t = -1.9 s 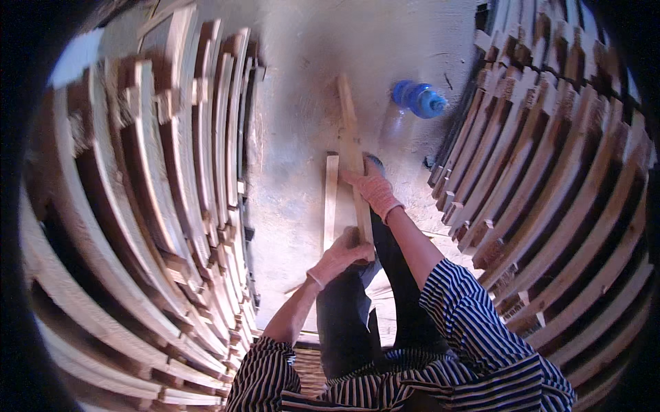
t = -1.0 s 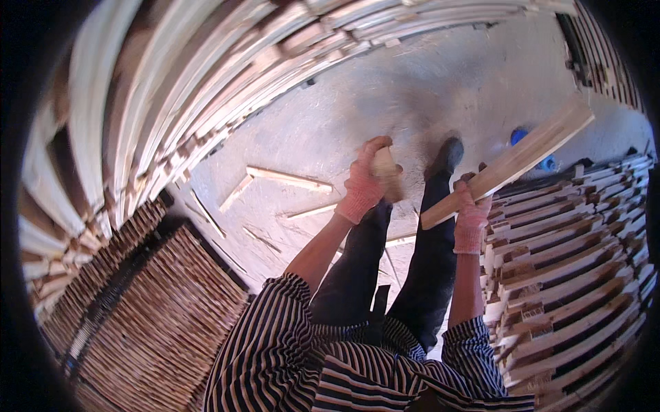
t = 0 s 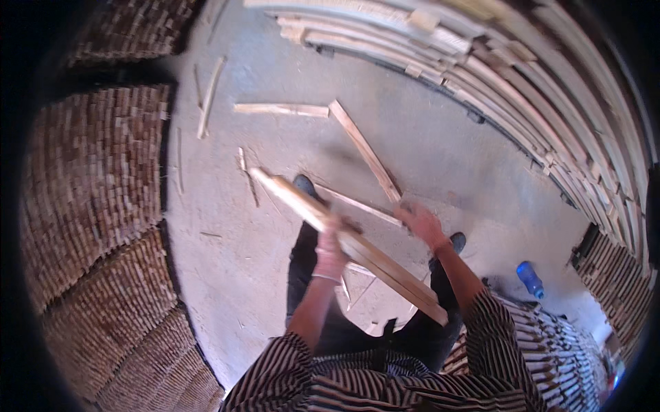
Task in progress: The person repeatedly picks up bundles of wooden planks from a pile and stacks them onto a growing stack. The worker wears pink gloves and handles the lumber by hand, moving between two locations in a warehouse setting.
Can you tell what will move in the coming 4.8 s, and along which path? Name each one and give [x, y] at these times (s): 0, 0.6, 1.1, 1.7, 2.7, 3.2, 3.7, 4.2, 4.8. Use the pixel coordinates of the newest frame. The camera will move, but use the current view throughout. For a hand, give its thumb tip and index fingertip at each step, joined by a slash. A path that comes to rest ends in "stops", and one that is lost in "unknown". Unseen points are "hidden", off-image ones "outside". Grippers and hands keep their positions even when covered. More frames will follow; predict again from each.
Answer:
wooden plank: [361, 250] [270, 197] [262, 191] [261, 182] hidden hidden hidden hidden hidden
pale wooden plank: [335, 233] [257, 197] [255, 198] [272, 193] hidden hidden hidden hidden hidden
reddish wooden plank: [365, 151] [363, 142] [294, 97] [277, 168] hidden hidden hidden hidden hidden
light wooden plank: [280, 109] [280, 109] [282, 103] [267, 177] hidden hidden hidden hidden hidden
left hand: [334, 220]/[344, 220] [265, 186]/[271, 189] [265, 180]/[267, 185] [234, 173]/[261, 166] unknown
right hand: [396, 216]/[404, 214] [367, 162]/[374, 151] [309, 112]/[306, 95] [271, 195]/[284, 182] unknown

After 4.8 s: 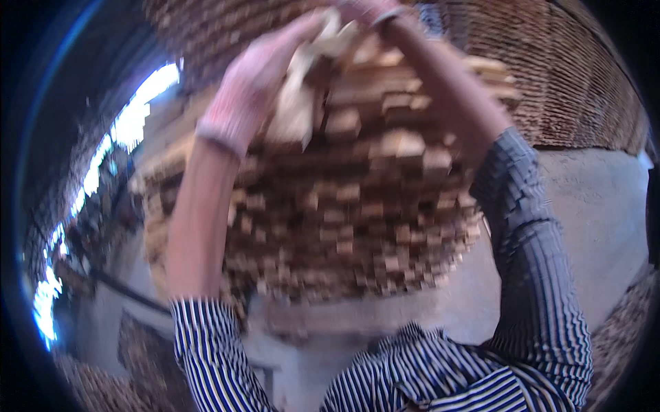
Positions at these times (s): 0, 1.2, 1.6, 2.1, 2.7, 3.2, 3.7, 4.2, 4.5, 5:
low wooden bench: [345, 315] [345, 315] [304, 305] [359, 344] [486, 330] [529, 305] [539, 273] [544, 279] [539, 266] [497, 227]
left hand: [297, 64]/[307, 34] [302, 373]/[297, 363] [306, 314]/[311, 314] [326, 362]/[326, 364] [405, 346]/[418, 348] [488, 329]/[494, 342] [513, 273]/[511, 287] [512, 273]/[510, 285] [489, 249]/[490, 260] [474, 212]/[464, 214]
right hand: [293, 37]/[311, 26] [337, 320]/[340, 303] [356, 293]/[348, 294] [375, 345]/[388, 336] [452, 335]/[460, 326] [531, 304]/[534, 304] [550, 288]/[554, 277] [561, 290]/[564, 298] [549, 282]/[554, 289] [501, 251]/[508, 242]

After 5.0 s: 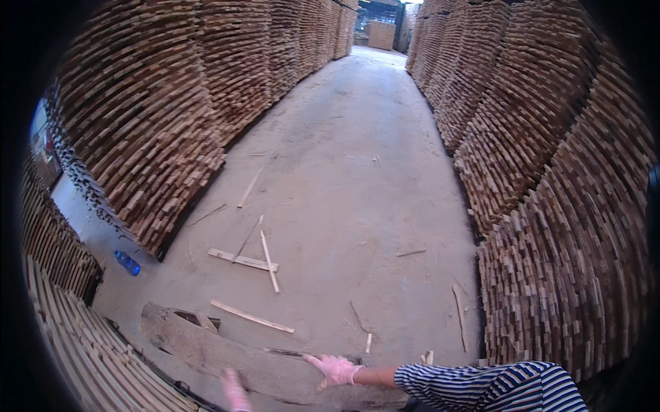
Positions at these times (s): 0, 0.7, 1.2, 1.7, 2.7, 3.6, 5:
left hand: [226, 372]/[221, 374] outside outside unknown
right hand: [319, 389]/[308, 358] [388, 408]/[359, 390] outside unknown

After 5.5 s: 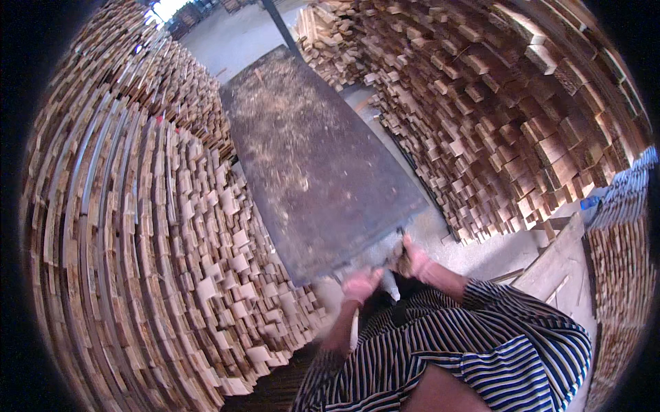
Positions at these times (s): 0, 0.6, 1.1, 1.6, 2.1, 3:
dark metal table: [311, 160] [339, 170] [347, 170] [367, 165] [348, 172] [388, 201]
left hand: [381, 271]/[370, 274] [414, 326]/[407, 325] [403, 311]/[398, 314] [398, 280]/[396, 285] [373, 325]/[378, 326] [338, 322]/[349, 319]
right hand: [406, 231]/[395, 245] [439, 239]/[449, 227] [384, 159]/[386, 168] [418, 183]/[414, 189] [422, 187]/[428, 190] [473, 302]/[466, 311]

